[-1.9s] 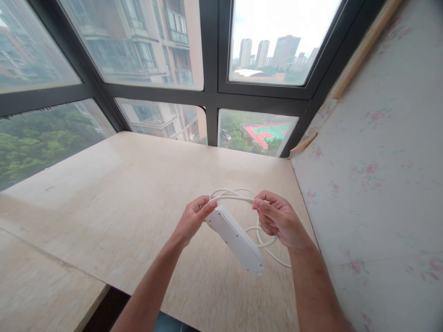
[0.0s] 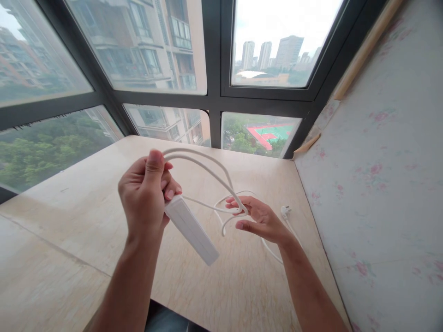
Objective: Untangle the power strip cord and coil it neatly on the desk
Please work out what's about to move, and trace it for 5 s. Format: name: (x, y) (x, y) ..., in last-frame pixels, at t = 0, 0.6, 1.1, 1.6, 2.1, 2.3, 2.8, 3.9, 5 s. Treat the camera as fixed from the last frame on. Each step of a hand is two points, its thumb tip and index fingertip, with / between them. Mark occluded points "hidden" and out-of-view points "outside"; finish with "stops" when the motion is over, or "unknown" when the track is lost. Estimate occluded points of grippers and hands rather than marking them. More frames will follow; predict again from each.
white power strip with cord: (192, 230) (139, 215) (19, 294) outside (33, 308) (32, 310) (90, 285) (134, 288) (177, 250)
left hand: (163, 149)/(168, 169) (51, 116)/(81, 152) (73, 177)/(70, 193) (19, 176)/(18, 202) (55, 191)/(54, 209) (57, 190)/(56, 209) (64, 196)/(64, 212) (127, 196)/(133, 210) (177, 201)/(184, 200)
right hand: (238, 226)/(231, 206) (231, 220)/(226, 219) (274, 254)/(275, 269) (253, 256)/(249, 247) (248, 251)/(258, 257) (251, 274)/(254, 255) (238, 264)/(244, 278) (191, 246)/(190, 243) (204, 201)/(212, 206)

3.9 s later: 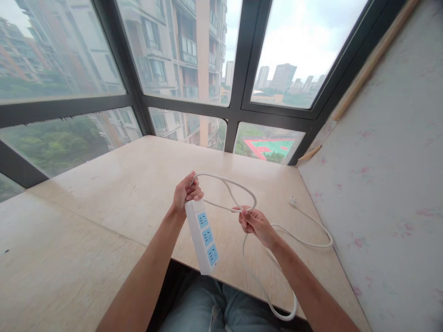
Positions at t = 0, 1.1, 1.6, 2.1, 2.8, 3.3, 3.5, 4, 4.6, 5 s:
white power strip with cord: (203, 237) (215, 225) (216, 222) (217, 218) (220, 226) (220, 228) (219, 224) (219, 218) (225, 218) (231, 218)
left hand: (196, 172)/(197, 183) (211, 187)/(213, 189) (224, 174)/(225, 178) (228, 162)/(226, 174) (205, 164)/(208, 168) (202, 175)/(207, 175) (203, 170)/(211, 172) (231, 158)/(226, 164) (220, 127)/(215, 144) (230, 116)/(230, 133)
right hand: (242, 210)/(233, 215) (238, 186)/(241, 193) (235, 188)/(238, 195) (242, 183)/(243, 188) (238, 185)/(236, 189) (237, 174)/(238, 183) (237, 161)/(238, 169) (229, 159)/(233, 167) (249, 180)/(245, 173) (253, 185)/(249, 173)

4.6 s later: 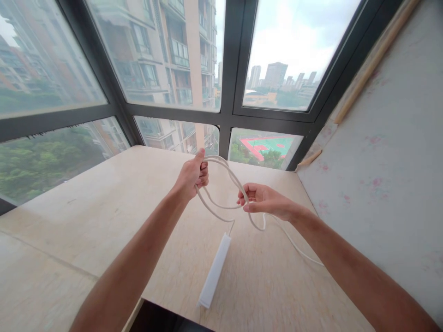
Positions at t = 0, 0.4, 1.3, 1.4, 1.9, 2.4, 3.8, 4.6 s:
white power strip with cord: (215, 270) (222, 272) (211, 272) (210, 273) (208, 275) (208, 274) (229, 240) (213, 239)
left hand: (205, 144)/(201, 165) (216, 132)/(217, 153) (173, 190)/(167, 208) (181, 194)/(171, 212) (227, 196)/(209, 197) (224, 204)/(211, 175) (204, 222)/(217, 218) (213, 223)/(209, 217)
right hand: (243, 210)/(239, 199) (249, 218)/(244, 196) (217, 226)/(214, 211) (211, 228)/(207, 209) (205, 202)/(203, 188) (229, 171)/(232, 179) (272, 212)/(268, 221) (238, 244)/(236, 233)

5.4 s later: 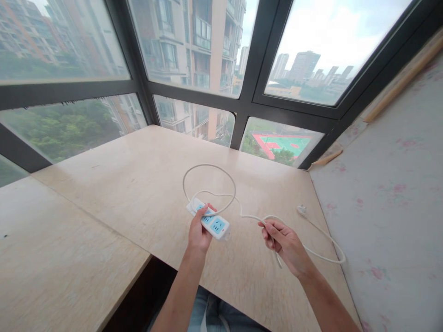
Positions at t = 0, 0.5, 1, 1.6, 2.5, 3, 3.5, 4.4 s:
white power strip with cord: (209, 219) (212, 223) (217, 224) (223, 233) (218, 226) (190, 181) (140, 159) (213, 204)
left hand: (208, 208)/(205, 206) (211, 216)/(206, 208) (215, 227)/(211, 208) (219, 242)/(225, 219) (217, 223)/(219, 206) (191, 182)/(190, 167) (148, 158)/(135, 153) (217, 205)/(205, 194)
right hand: (268, 224)/(258, 226) (244, 260)/(242, 260) (261, 246)/(250, 235) (251, 214)/(237, 223) (236, 247)/(234, 244) (255, 260)/(262, 270) (273, 270)/(276, 290) (231, 207)/(226, 211)

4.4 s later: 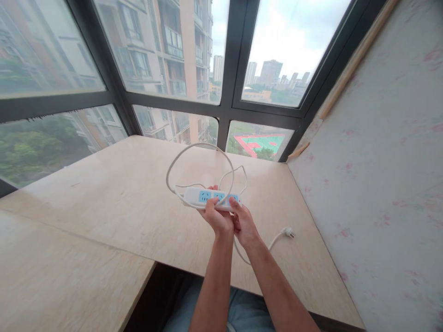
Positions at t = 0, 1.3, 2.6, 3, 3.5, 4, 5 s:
white power strip with cord: (212, 199) (257, 204) (254, 210) (252, 208) (247, 210) (253, 214) (257, 215)
left hand: (216, 199)/(203, 192) (215, 230)/(223, 229) (223, 199)/(218, 214) (224, 203)/(223, 214) (216, 208)/(215, 212) (215, 203)/(208, 212) (206, 199)/(207, 207)
right hand: (229, 198)/(224, 204) (254, 188)/(249, 182) (251, 199)/(258, 196) (249, 196)/(253, 197) (267, 180)/(269, 181) (289, 200)/(291, 200) (298, 241)/(306, 250)

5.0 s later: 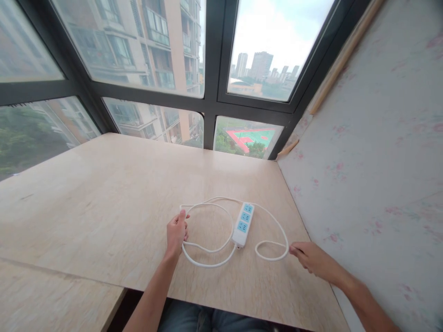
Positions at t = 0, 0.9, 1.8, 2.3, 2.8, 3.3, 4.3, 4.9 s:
white power strip with cord: (244, 224) (245, 225) (246, 226) (246, 225) (245, 229) (249, 226) (252, 230) (244, 238)
right hand: (287, 250)/(296, 260) (240, 281)/(229, 277) (190, 240)/(186, 235) (211, 211)/(204, 197) (200, 211)/(201, 206) (243, 198)/(244, 201) (224, 220)/(225, 196) (252, 214)/(251, 192)

